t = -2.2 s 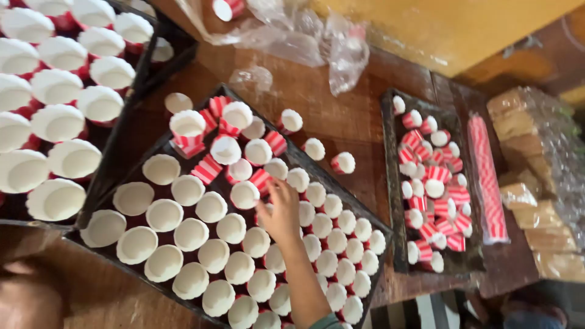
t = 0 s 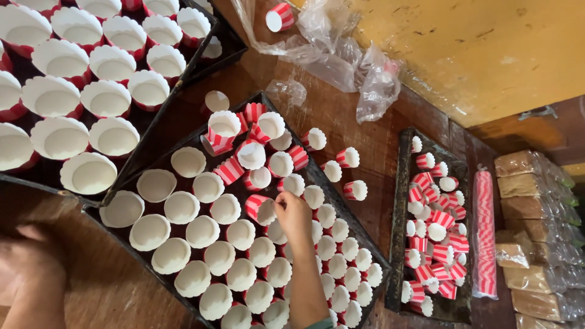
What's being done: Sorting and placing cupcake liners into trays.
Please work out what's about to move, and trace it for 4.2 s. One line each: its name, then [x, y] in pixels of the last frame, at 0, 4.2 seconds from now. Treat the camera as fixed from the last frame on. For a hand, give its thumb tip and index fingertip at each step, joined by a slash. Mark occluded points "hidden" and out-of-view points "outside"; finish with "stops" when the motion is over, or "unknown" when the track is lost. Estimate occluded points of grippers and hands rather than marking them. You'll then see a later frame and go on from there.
right hand: [274, 203]/[279, 200] [314, 194]/[317, 189]

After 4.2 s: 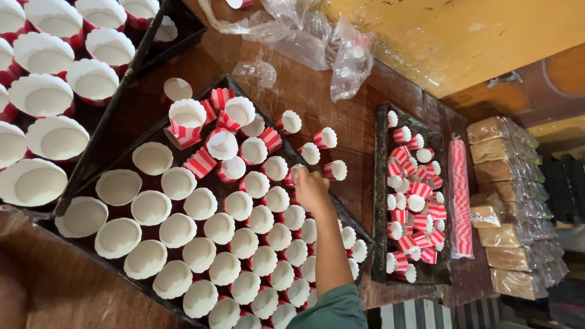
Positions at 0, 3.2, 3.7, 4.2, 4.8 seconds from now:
red striped cupcake liner: [270, 140] [270, 140] [270, 140] [255, 128] [190, 96]
right hand: [296, 181]/[299, 176] [293, 185]/[287, 177] [250, 166]/[252, 155] [275, 135]/[280, 133] [259, 141]/[267, 124]

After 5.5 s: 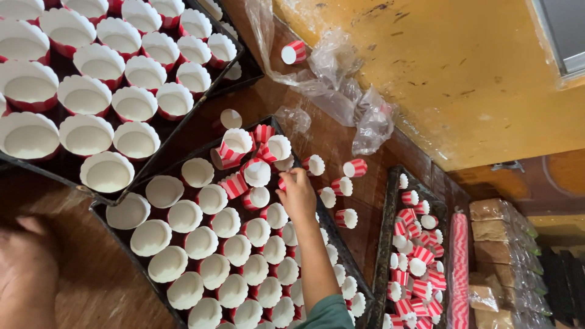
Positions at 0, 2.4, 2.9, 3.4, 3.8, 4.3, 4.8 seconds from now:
red striped cupcake liner: [257, 198] [271, 190] [251, 196] [247, 205] stops
red striped cupcake liner: [285, 183] hidden [280, 181] [276, 182] [267, 188] stops
red striped cupcake liner: [275, 149] [275, 149] [275, 149] [275, 149] [275, 149] [277, 148] [303, 168]
left hand: [24, 223]/[13, 241] [27, 220]/outside [29, 214]/outside [27, 217]/outside [26, 221]/[5, 235] [32, 241]/[16, 230] [34, 233]/[18, 235]
right hand: [278, 192]/[282, 174] [268, 206]/[281, 182] [249, 211]/[261, 199] [275, 187]/[281, 183] [264, 192]/[269, 190] [281, 171]/[283, 156] [301, 181]/[305, 177]

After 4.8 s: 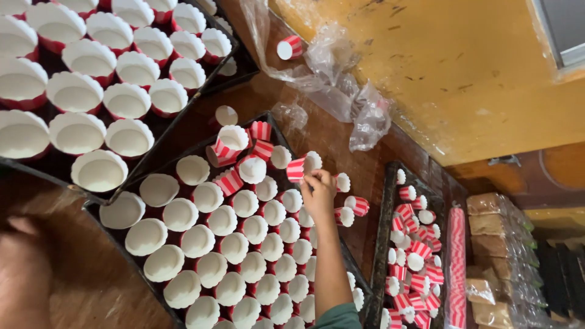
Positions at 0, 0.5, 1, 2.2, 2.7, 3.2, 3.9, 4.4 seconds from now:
red striped cupcake liner: [302, 167] [291, 179] [286, 178] hidden [281, 183] stops
red striped cupcake liner: [251, 169] [251, 169] [251, 169] [268, 168] [296, 143] stops
left hand: [33, 235]/[16, 237] [28, 228]/[12, 244] [18, 229]/[4, 242] [18, 224]/outside unknown
right hand: [300, 180]/[304, 176] [288, 193]/[291, 190] [278, 187]/[283, 187] [283, 162]/[286, 159] [318, 142]/[325, 144] [246, 181]/[244, 168] [241, 190]/[244, 186] [231, 195]/[236, 192]

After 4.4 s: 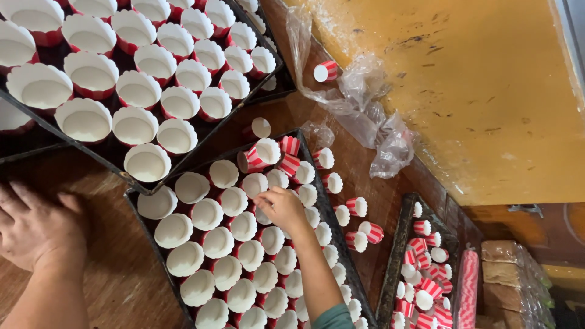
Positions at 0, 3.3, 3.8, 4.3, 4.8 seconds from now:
red striped cupcake liner: [289, 164] [290, 165] [306, 164] [299, 171] [300, 174]
right hand: [256, 199]/[260, 197] [293, 172]/[297, 170] [305, 176]/[307, 173] [298, 185]/[299, 182] [285, 187]/[283, 180]

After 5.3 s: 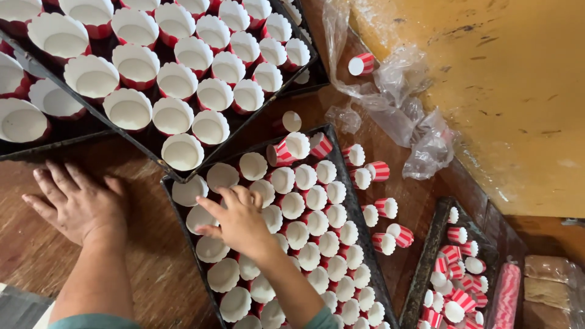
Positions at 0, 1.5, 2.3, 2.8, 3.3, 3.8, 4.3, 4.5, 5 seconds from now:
red striped cupcake liner: [293, 146] [344, 135] [355, 141] stops
red striped cupcake liner: [319, 144] [319, 144] [313, 146] [309, 147] [309, 151] [311, 149] [305, 150] [302, 150] [299, 150]
right hand: [195, 235]/[196, 202] [338, 146]/[343, 141] [299, 149]/[306, 136] [308, 157]/[313, 155] [277, 167]/[284, 162] [266, 170]/[270, 167] [294, 150]/[296, 147] [300, 150]/[309, 145] [290, 163]/[292, 158]

